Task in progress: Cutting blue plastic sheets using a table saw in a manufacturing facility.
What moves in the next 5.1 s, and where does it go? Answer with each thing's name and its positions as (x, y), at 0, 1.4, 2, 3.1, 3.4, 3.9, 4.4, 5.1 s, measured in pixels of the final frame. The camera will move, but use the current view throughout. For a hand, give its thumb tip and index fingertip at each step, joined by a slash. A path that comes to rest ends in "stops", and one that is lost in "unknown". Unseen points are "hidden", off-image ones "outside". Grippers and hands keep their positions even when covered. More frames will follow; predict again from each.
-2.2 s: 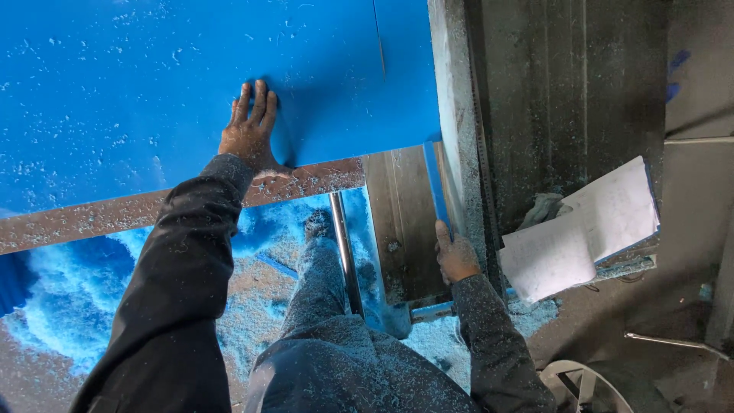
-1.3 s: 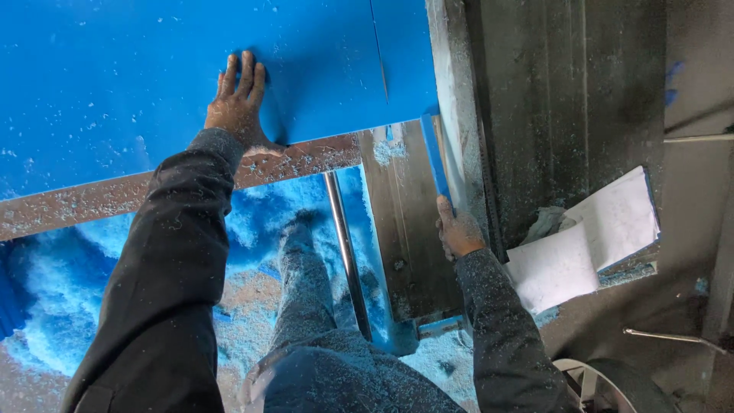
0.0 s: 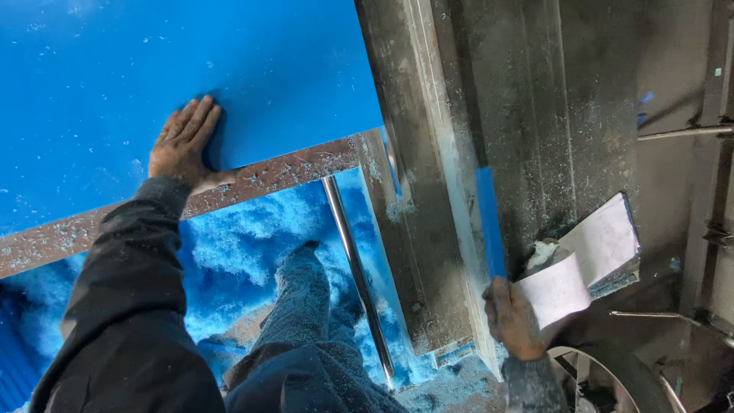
large blue plastic sheet: (178, 92) (170, 137) (186, 168) (165, 229) (223, 225) (219, 231) (236, 220) (235, 218)
blue push stick: (491, 225) (402, 284) (407, 307) (363, 268) (377, 257) (389, 259) (394, 254) (391, 241)
left hand: (243, 177)/(217, 106) (231, 182)/(196, 147) (252, 224)/(223, 189) (271, 266)/(257, 240) (128, 268)/(97, 256) outside outside outside
right hand: (501, 277)/(487, 299) (412, 334)/(404, 351) (408, 356)/(403, 364) (372, 307)/(380, 298) (382, 293)/(405, 280) (383, 297)/(411, 291) (388, 292)/(412, 284) (389, 281)/(412, 272)

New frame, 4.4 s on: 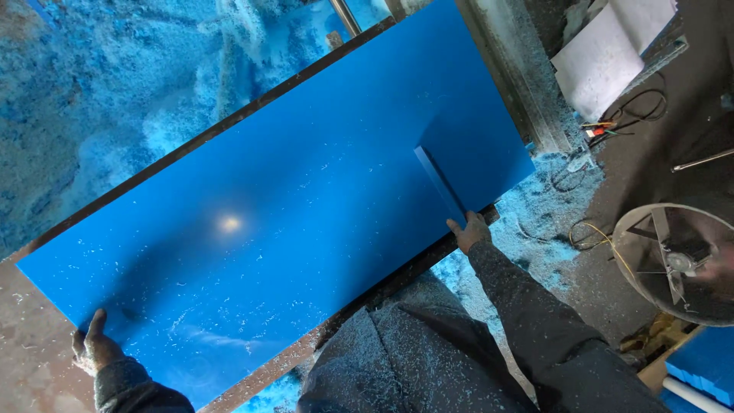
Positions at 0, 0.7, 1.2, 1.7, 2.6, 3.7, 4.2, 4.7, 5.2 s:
large blue plastic sheet: (287, 197) (285, 195) (283, 193) (293, 193) (279, 209) (293, 199) (277, 200) stops
blue push stick: (442, 186) (434, 174) (437, 168) (438, 156) (504, 225) (526, 209) (526, 207) stops
left hand: (104, 311)/(86, 318) (96, 314)/(83, 319) (105, 318)/(87, 326) (124, 323)/(99, 338) (413, 239)/(367, 208) (416, 249)/(374, 201) (422, 241)/(373, 197) stops
right hand: (448, 222)/(469, 210) (445, 212)/(465, 198) (448, 207)/(467, 192) (447, 193)/(466, 181) (532, 255)/(533, 273) (557, 238)/(563, 262) (555, 237)/(566, 260) stops

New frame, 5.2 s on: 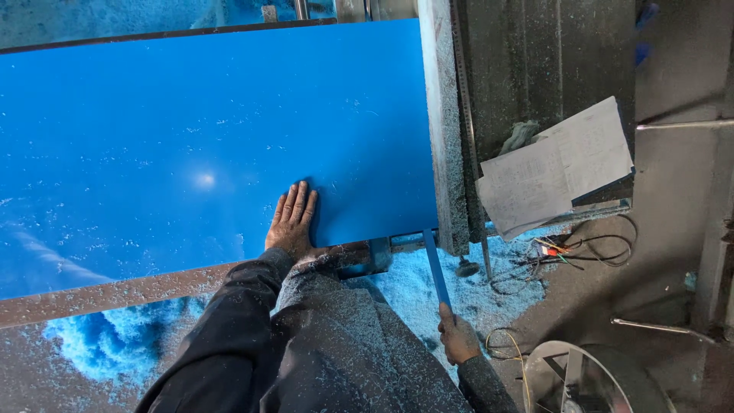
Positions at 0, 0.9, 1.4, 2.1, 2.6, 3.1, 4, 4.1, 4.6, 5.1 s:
large blue plastic sheet: (214, 147) (209, 141) (205, 135) (219, 132) (221, 128) (213, 123) (217, 112) (216, 110) (205, 105) (196, 102)
blue push stick: (437, 270) (437, 264) (435, 257) (440, 240) (439, 230) (437, 227) (435, 200) (435, 197) (432, 185) (432, 176)
narrow blue plastic strip: hidden hidden hidden hidden hidden (406, 98) (404, 83) (403, 81) (399, 71) (398, 67)
left hand: (333, 254)/(313, 192) (330, 246)/(312, 185) (327, 241)/(308, 180) (329, 224)/(308, 163) (328, 215)/(306, 151) (327, 209)/(305, 145) (322, 186)/(295, 117) (320, 183)/(294, 114) (317, 174)/(285, 102) (311, 165)/(282, 93)
right hand: (444, 307)/(443, 332) (442, 303)/(442, 327) (441, 296)/(442, 320) (444, 278)/(444, 303) (443, 267)/(444, 292) (441, 264)/(442, 290) (438, 240)/(440, 266) (438, 237)/(439, 263) (436, 224)/(437, 249) (435, 219)/(437, 244)

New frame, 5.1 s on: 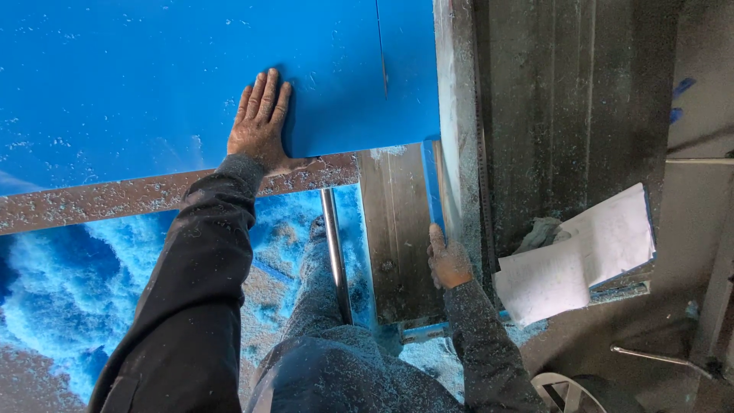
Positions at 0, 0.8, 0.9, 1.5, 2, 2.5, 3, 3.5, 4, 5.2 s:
large blue plastic sheet: (195, 84) (189, 66) (187, 64) (188, 56) (192, 100) (149, 155) (135, 195) (177, 205) (186, 193) (220, 177)
blue push stick: (434, 186) (435, 125) (439, 108) (490, 239) (419, 287) (382, 308) (366, 319) (334, 279) (328, 273) (344, 255)
narrow blue plastic strip: (409, 70) (410, 33) (406, 16) hidden hidden hidden hidden hidden hidden hidden
left hand: (310, 162)/(286, 84) (310, 142)/(283, 59) (308, 141)/(281, 59) (302, 142)/(270, 58) (318, 201)/(298, 131) (299, 253)/(275, 195) (292, 289)/(279, 254) (125, 254)/(94, 240) outside outside
right hand: (433, 230)/(432, 256) (437, 170)/(435, 199) (444, 155)/(440, 187) (487, 289)/(472, 308) (426, 334)/(416, 349) (388, 351)/(385, 370) (367, 360)/(367, 377) (335, 320)/(351, 309) (325, 313)/(352, 299) (337, 290)/(365, 279)

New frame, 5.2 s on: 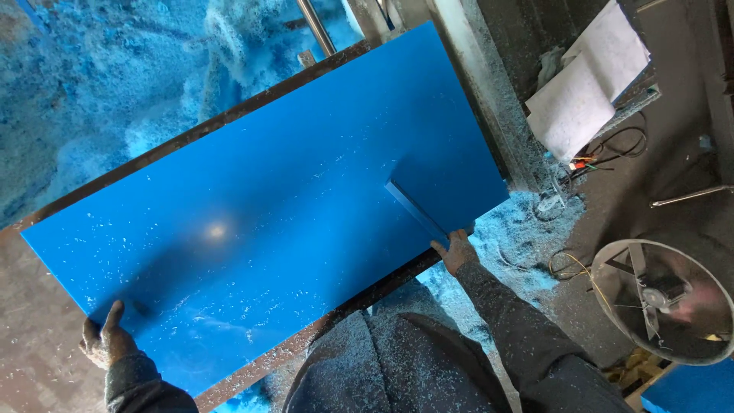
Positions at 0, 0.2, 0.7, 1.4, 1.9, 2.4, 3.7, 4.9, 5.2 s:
large blue plastic sheet: (281, 204) (280, 207) (282, 203) (281, 189) (266, 199) (301, 201) (275, 200) stops
blue push stick: (417, 213) (416, 213) (416, 206) (412, 201) (463, 243) (506, 225) (510, 215) (505, 202) (505, 198)
left hand: (121, 307)/(94, 310) (121, 310)/(98, 313) (122, 307)/(97, 316) (154, 271)/(94, 292) (382, 250)/(354, 208) (406, 250)/(378, 200) (410, 246)/(380, 195) (407, 240)/(374, 191) (407, 238)/(373, 188)
right hand: (432, 245)/(448, 223) (431, 243)/(448, 221) (432, 235)/(450, 218) (429, 234)/(445, 222) (484, 278)/(481, 289) (532, 255)/(530, 269) (535, 243)/(540, 261) (533, 231)/(538, 249) (531, 226)/(538, 244)

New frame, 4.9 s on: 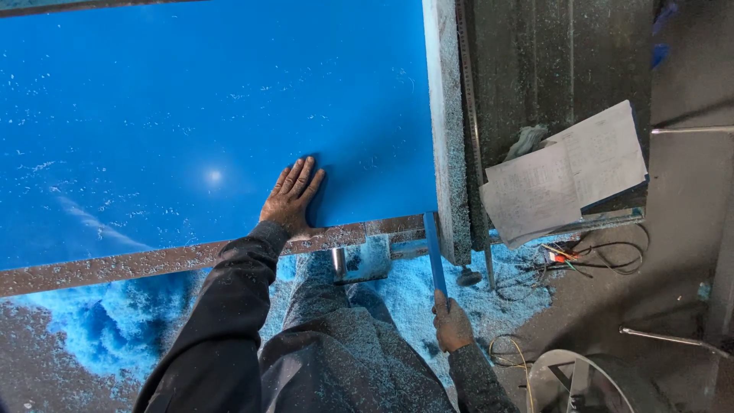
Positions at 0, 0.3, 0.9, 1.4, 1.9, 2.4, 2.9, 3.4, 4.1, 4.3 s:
large blue plastic sheet: (214, 122) (214, 122) (218, 124) (223, 118) (229, 104) (238, 96) (236, 93) (233, 91) (227, 89) (228, 87)
blue push stick: (435, 255) (437, 251) (437, 241) (438, 234) (437, 220) (437, 208) (439, 201) (437, 195) (436, 187) (435, 183)
left hand: (325, 235)/(322, 171) (326, 233)/(321, 169) (325, 222)/(320, 157) (324, 218)/(319, 149) (323, 199)/(319, 130) (321, 187)/(318, 115) (322, 180)/(317, 109) (320, 175)/(314, 103) (322, 167)/(312, 93) (319, 164)/(312, 89)
right hand: (439, 294)/(436, 312) (440, 289)/(437, 308) (438, 282)/(437, 299) (438, 274)/(435, 293) (436, 258)/(432, 278) (436, 247)/(435, 271) (438, 241)/(438, 267) (437, 233)/(435, 255) (434, 225)/(433, 250) (434, 221)/(432, 245)

